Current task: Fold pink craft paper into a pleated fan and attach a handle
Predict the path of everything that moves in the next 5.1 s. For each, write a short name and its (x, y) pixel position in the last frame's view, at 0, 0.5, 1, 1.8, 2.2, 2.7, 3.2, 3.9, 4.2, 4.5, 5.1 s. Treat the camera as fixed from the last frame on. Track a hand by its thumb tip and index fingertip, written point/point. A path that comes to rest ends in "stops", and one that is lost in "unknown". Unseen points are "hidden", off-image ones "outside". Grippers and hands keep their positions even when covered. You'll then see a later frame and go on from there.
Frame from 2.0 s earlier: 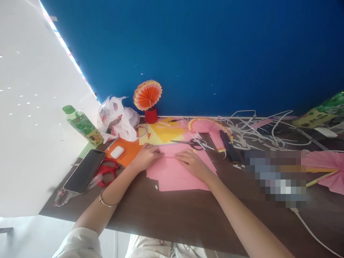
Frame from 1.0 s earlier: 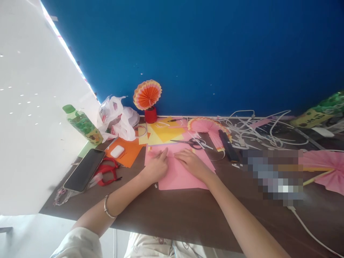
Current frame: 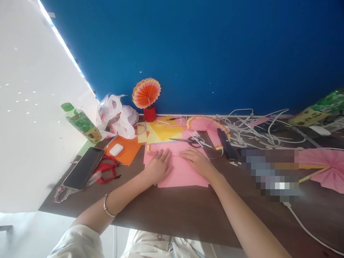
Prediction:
left hand: (172, 165)/(170, 152) (172, 165)/(171, 152) (172, 165)/(172, 152) (172, 165)/(175, 154) (177, 167)/(176, 153) (177, 168)/(177, 153) (172, 167)/(175, 153) (163, 160)/(164, 148) (151, 151)/(158, 145) (151, 152)/(155, 150) (149, 154)/(149, 157)
right hand: (185, 156)/(177, 157) (189, 156)/(183, 156) (191, 156)/(184, 157) (191, 155)/(186, 157) (194, 155)/(187, 157) (183, 164)/(179, 153) (182, 163)/(178, 153) (182, 164)/(179, 153) (182, 164)/(179, 153) (183, 162)/(178, 153) (186, 160)/(184, 158)

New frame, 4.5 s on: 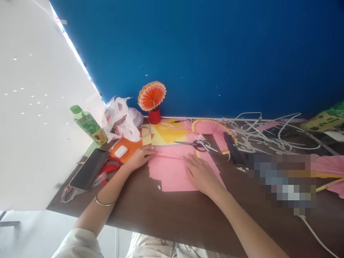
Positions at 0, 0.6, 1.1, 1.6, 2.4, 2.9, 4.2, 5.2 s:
left hand: (155, 155)/(159, 153) (154, 156)/(153, 160) (154, 160)/(158, 156) (154, 154)/(158, 155) (159, 156)/(160, 155) (156, 154)/(156, 155) (162, 156)/(158, 160) (162, 156)/(164, 157)
right hand: (189, 166)/(183, 157) (192, 164)/(189, 161) (201, 164)/(193, 157) (192, 159)/(190, 156) (195, 160)/(192, 162) (194, 160)/(191, 162) (195, 161)/(197, 164) (188, 162)/(187, 152)

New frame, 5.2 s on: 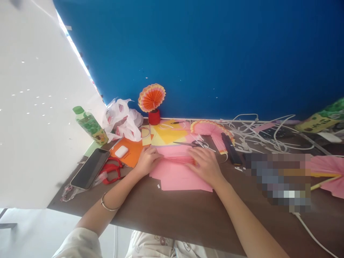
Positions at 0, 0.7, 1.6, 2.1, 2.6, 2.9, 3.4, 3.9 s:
pink pleated paper with yellow edges: (174, 155) (175, 159) (174, 162) (174, 160) (174, 156) (175, 153) (175, 155) (174, 157)
left hand: (161, 156)/(163, 157) (169, 162)/(170, 158) (167, 162)/(167, 163) (162, 159)/(159, 160) (157, 156)/(159, 157) (152, 153)/(155, 153) (153, 155)/(158, 155) (159, 157)/(163, 156)
right hand: (187, 162)/(186, 152) (183, 163)/(181, 164) (181, 164)/(180, 167) (186, 162)/(185, 165) (190, 160)/(190, 162) (196, 157)/(193, 160) (197, 159)/(192, 161) (187, 162)/(183, 164)

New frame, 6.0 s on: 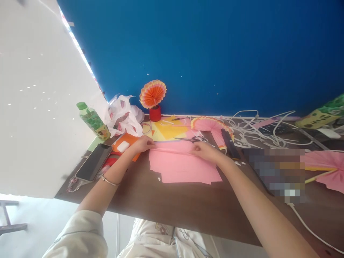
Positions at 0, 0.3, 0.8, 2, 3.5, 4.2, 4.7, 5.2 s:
pink pleated paper with yellow edges: (174, 148) (177, 148) (177, 150) (175, 152) (176, 154) stops
left hand: (157, 146)/(153, 148) (157, 148)/(161, 149) (160, 155)/(163, 152) (165, 161)/(169, 151) (168, 163)/(171, 153) (159, 156)/(162, 153) (157, 152)/(161, 153) (157, 155)/(160, 155)
right hand: (190, 152)/(194, 153) (190, 152)/(196, 154) (191, 152)/(191, 155) (180, 163)/(180, 152) (179, 164)/(189, 154) (185, 163)/(192, 153) (186, 156)/(185, 156) (189, 161)/(188, 161)

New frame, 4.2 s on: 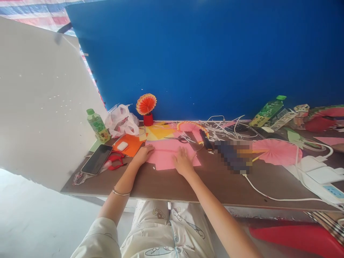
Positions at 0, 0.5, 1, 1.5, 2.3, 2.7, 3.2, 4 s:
left hand: (153, 150)/(156, 149) (152, 148)/(155, 148) (152, 150)/(154, 151) (150, 150)/(154, 152) (147, 151)/(150, 152) (147, 152)/(150, 153) (145, 154)/(149, 155) (164, 162)/(162, 151)
right hand: (174, 154)/(179, 148) (175, 149)/(174, 150) (177, 153)/(176, 154) (179, 153)/(177, 154) (179, 152)/(177, 155) (182, 155)/(179, 157) (184, 158)/(179, 159) (174, 160)/(173, 152)

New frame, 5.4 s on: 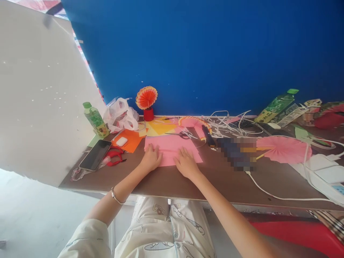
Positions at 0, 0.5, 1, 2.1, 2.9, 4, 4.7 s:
pink pleated paper with yellow edges: (168, 150) (168, 141) (164, 140) (167, 143) stops
left hand: (161, 153)/(158, 146) (151, 136)/(153, 131) (167, 140)/(163, 138) (156, 136)/(157, 135) (144, 133)/(146, 132) (148, 134)/(144, 135) (144, 133)/(142, 132)
right hand: (175, 156)/(178, 149) (182, 146)/(178, 147) (173, 144)/(170, 147) (171, 148)/(172, 148) (174, 148)/(175, 147) stops

